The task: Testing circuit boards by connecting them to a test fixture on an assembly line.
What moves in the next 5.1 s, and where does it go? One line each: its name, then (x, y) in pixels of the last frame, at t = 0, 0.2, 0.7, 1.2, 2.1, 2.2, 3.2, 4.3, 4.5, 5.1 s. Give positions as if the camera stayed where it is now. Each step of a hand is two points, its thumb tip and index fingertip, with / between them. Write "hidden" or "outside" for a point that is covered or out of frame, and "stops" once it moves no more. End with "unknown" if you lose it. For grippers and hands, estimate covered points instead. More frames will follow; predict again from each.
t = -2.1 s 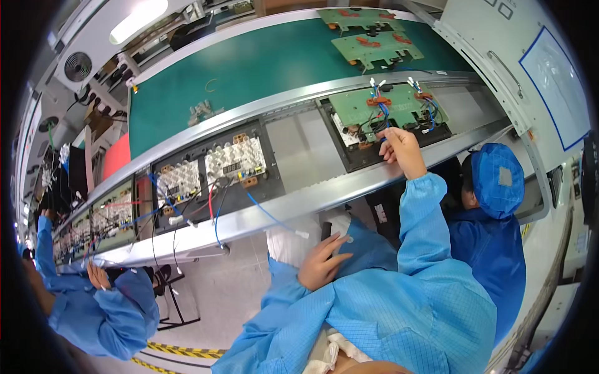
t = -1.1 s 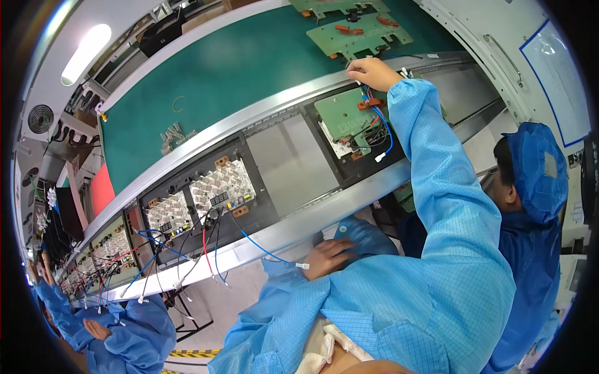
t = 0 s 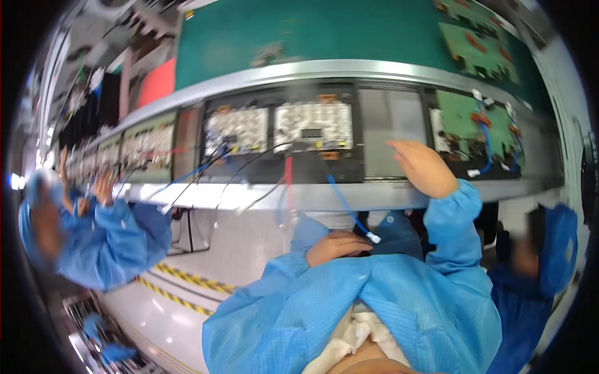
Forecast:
blue wire with metal ring terminal: (216, 145) (216, 145) (216, 145) (216, 145) (220, 151) (222, 150) (204, 171) stops
left hand: (357, 258)/(367, 247) (296, 262)/(292, 264) (174, 232)/(175, 227) (228, 212)/(225, 201) (228, 181)/(227, 176) (228, 180)/(226, 176) (228, 188)/(226, 184) (229, 231)/(230, 232) (176, 244)/(180, 240) (192, 190)/(192, 186)
right hand: (400, 158)/(392, 144) (400, 158)/(391, 142) (371, 158)/(374, 152) (371, 161)/(370, 154) (383, 164)/(376, 147) (383, 165)/(376, 147) (375, 162)/(372, 152) (442, 137)/(443, 134) (471, 139)/(470, 137) (480, 132)/(475, 135)

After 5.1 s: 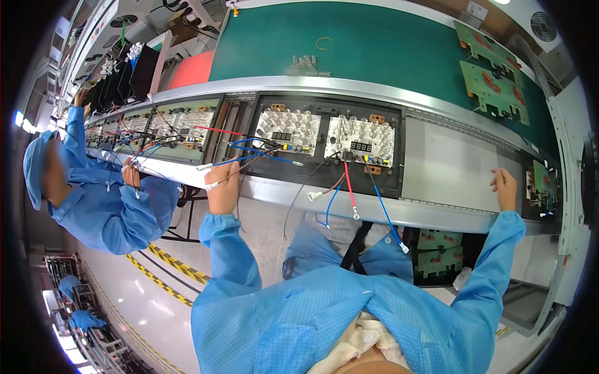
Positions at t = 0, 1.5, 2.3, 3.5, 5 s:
green fixture cover plate with orange clamps: (493, 92) (498, 86) (464, 70) (417, 67) (407, 129)
left hand: (235, 165)/(234, 162) (318, 83)/(315, 89) (315, 94)/(314, 98) (350, 48)/(353, 54) (330, 104)/(332, 120)
right hand: (499, 170)/(494, 172) (496, 107)/(508, 99) (452, 112)/(456, 87) (477, 92)/(476, 80) (482, 147)/(480, 123)

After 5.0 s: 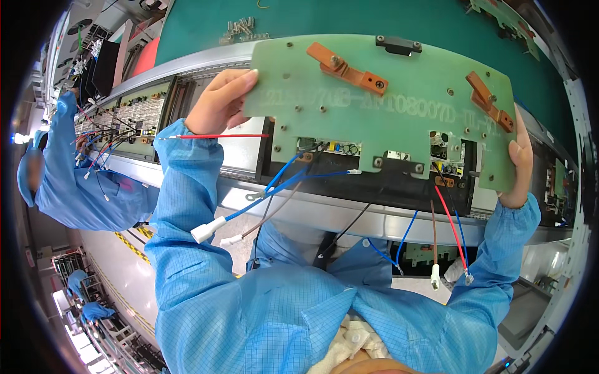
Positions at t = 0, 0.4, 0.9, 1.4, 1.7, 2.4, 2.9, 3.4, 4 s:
green fixture cover plate with orange clamps: (384, 108) (388, 121) (392, 120) (388, 121) (390, 120) (392, 118) (395, 118) (390, 118) (396, 124)
left hand: (253, 75)/(263, 99) (274, 79)/(273, 110) (294, 78)/(290, 107) (295, 81)/(292, 108) (299, 82)/(292, 111) (310, 83)/(304, 102) (318, 84)/(309, 97) (331, 63)/(343, 42) (346, 66)/(365, 54)
right hand: (517, 141)/(506, 98) (508, 164)/(489, 120) (498, 159)/(485, 120) (486, 146)/(482, 117) (500, 137)/(498, 104) (489, 116)/(465, 93) (477, 110)/(465, 94) (472, 113)/(458, 93) (469, 106)/(451, 88)

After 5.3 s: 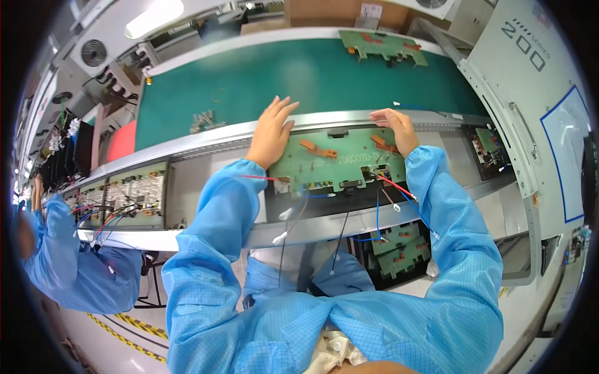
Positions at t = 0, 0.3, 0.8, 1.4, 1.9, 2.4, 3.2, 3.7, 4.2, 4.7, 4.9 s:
left hand: (290, 124)/(295, 106) (180, 217)/(177, 205) outside outside outside/(241, 362) (277, 309)/(278, 287) (330, 324)/(342, 314) (340, 284)/(338, 276) (336, 266)/(327, 263) (323, 272)/(324, 267) (311, 271)/(316, 263)
right hand: (390, 111)/(374, 114) (429, 159)/(419, 153) (444, 163)/(438, 155) (434, 158)/(428, 150) (428, 156)/(422, 148) (425, 155)/(417, 147) (426, 152)/(419, 144) (414, 150)/(407, 144) (408, 143)/(400, 138) (424, 150)/(419, 143) (424, 149)/(418, 142)

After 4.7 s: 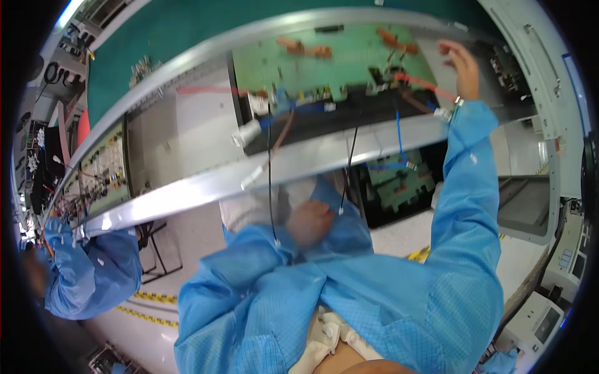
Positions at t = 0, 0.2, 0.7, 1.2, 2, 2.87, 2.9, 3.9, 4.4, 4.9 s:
green fixture cover plate with orange clamps: (334, 61) (334, 61) (334, 61) (334, 61) (300, 76) (231, 173) stops
black carrier tray with two circuit boards: (334, 82) (334, 82) (334, 82) (334, 82) (306, 93) (295, 99) stops
bunch of red, blue, brown and black wires: (416, 100) (416, 100) (416, 100) (416, 100) (416, 100) (372, 135) (377, 137) (381, 97) (373, 79) (379, 56)
left hand: (330, 225)/(331, 217) (315, 225)/(320, 213) (326, 234)/(339, 226) (266, 266)/(282, 255) (229, 280)/(238, 273) (365, 176)/(371, 165) (367, 175)/(374, 165) (392, 146)/(396, 116) (394, 136)/(384, 113) (394, 107)/(380, 98)
right hand: (454, 53)/(444, 44) (452, 53)/(443, 44) (450, 53)/(440, 46) (441, 56)/(431, 49) (391, 68)/(384, 64) (407, 167)/(408, 110) (402, 166)/(402, 103) (388, 124)/(387, 109) (377, 127)/(368, 120) (390, 146)/(391, 84)

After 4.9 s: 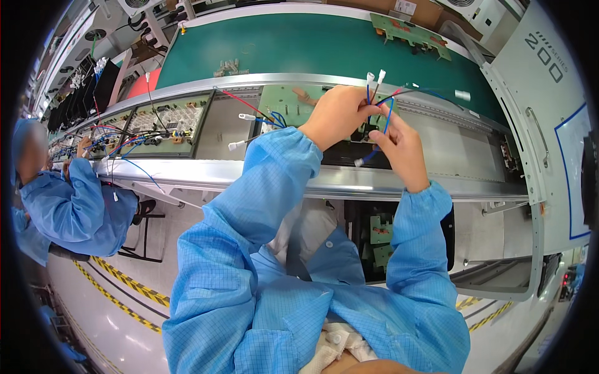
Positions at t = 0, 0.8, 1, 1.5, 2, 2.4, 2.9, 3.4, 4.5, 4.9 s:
bunch of red, blue, brown and black wires: (381, 100) (394, 104) (406, 103) (412, 117) (424, 124) (417, 106) (396, 101) hidden hidden hidden
left hand: (376, 111)/(371, 108) (387, 117)/(381, 105) (401, 115)/(390, 108) (407, 126)/(398, 119) (414, 136)/(406, 129) (411, 119)/(401, 116) (391, 110)/(380, 103) (345, 119)/(340, 106) (399, 171)/(395, 163) (420, 117)/(413, 107)
right hand: (373, 135)/(379, 105) (374, 121)/(377, 121) (375, 123)/(379, 125) (376, 131)/(381, 133) (378, 137)/(385, 145) (388, 125)/(387, 129) (384, 123)/(390, 132) (363, 113)/(368, 115) (429, 134)/(429, 134) (448, 85)/(453, 75)

